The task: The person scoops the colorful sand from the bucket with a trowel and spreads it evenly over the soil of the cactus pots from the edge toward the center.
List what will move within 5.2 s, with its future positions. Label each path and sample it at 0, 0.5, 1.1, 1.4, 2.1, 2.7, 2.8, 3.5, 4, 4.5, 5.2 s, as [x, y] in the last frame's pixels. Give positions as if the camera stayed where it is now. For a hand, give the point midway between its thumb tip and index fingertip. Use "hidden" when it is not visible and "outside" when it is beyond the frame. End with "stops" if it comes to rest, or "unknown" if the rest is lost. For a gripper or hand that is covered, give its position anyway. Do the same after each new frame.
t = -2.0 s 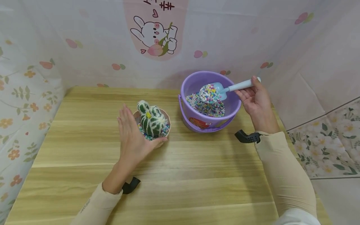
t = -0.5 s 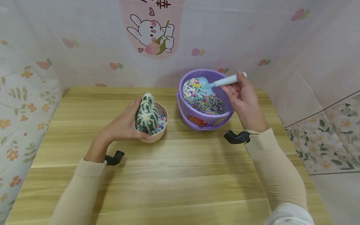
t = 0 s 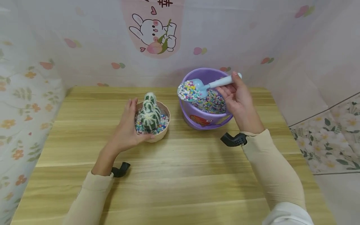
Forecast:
light blue plastic trowel: [206, 87] [200, 88] [197, 93] [195, 93] [190, 94] [189, 93] [189, 93] [189, 92] [189, 92] [188, 93] [185, 92]
right hand: [235, 72] [230, 71] [225, 76] [221, 76] [215, 75] [213, 73] [212, 73] [212, 72] [211, 71] [209, 71] [205, 69]

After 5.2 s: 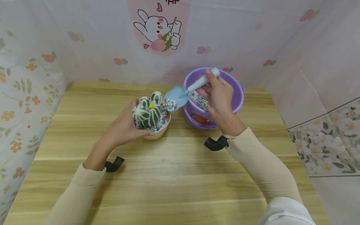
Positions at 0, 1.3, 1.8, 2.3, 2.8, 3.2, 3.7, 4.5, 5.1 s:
light blue plastic trowel: [186, 92] [184, 91] [182, 91] [180, 91] [181, 90] [184, 87] [191, 82] [212, 74] [231, 70]
left hand: [150, 117] [153, 118] [150, 118] [152, 119] [150, 117] [145, 116] [138, 106] [140, 94] [193, 96]
right hand: [208, 70] [202, 70] [200, 70] [197, 71] [199, 71] [204, 68] [214, 64] [242, 57] [262, 53]

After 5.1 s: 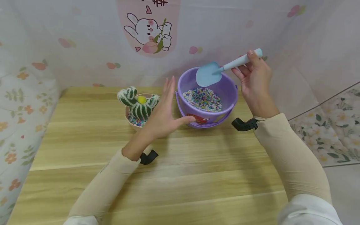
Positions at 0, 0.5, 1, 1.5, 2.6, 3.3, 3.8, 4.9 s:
light blue plastic trowel: [222, 69] [225, 73] [222, 73] [217, 75] [211, 87] [213, 92] [212, 93] [212, 85]
left hand: [186, 97] [197, 95] stops
right hand: [252, 51] [248, 54] [239, 53] [224, 61] [215, 71] [217, 72] [217, 69] [229, 61]

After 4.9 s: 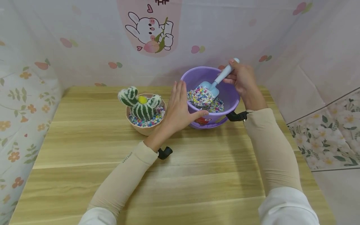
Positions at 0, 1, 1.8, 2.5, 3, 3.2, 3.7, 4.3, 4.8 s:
light blue plastic trowel: [214, 84] [216, 83] [216, 82] [219, 81] [222, 81] [220, 81] [214, 80] [208, 79] [206, 79]
left hand: [197, 95] [197, 95] [196, 94] [144, 77] [120, 93] [115, 99] [131, 111] [146, 110] [146, 111]
right hand: [231, 60] [237, 61] [239, 61] [243, 63] [248, 63] [247, 63] [243, 62] [237, 62] [234, 62]

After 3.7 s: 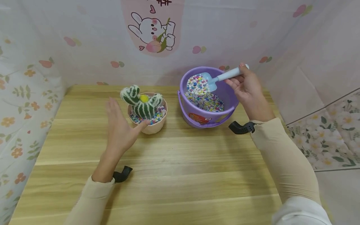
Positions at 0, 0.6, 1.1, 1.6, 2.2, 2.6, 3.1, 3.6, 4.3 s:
light blue plastic trowel: [214, 80] [209, 79] [207, 79] [203, 80] [199, 82] [194, 82] stops
beige pot with knitted cactus: [147, 111] [150, 112] [149, 112] [149, 113] [154, 113] stops
left hand: [132, 109] [148, 109] [147, 110] [149, 111] [150, 112] stops
right hand: [243, 63] [238, 62] [235, 63] [231, 63] [225, 63] [220, 62] [214, 61] stops

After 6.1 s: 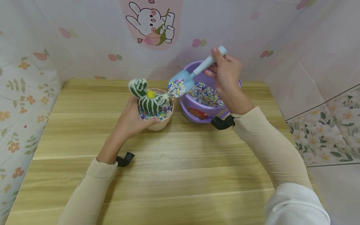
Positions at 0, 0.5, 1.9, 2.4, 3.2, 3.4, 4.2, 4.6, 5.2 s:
light blue plastic trowel: [192, 74] [193, 74] [189, 75] [187, 75] [186, 74] stops
left hand: [152, 105] [153, 105] [155, 109] [154, 109] [152, 109] [155, 110] [151, 109] [156, 112] [154, 107]
right hand: [214, 50] [215, 48] [211, 52] [208, 51] [205, 49] stops

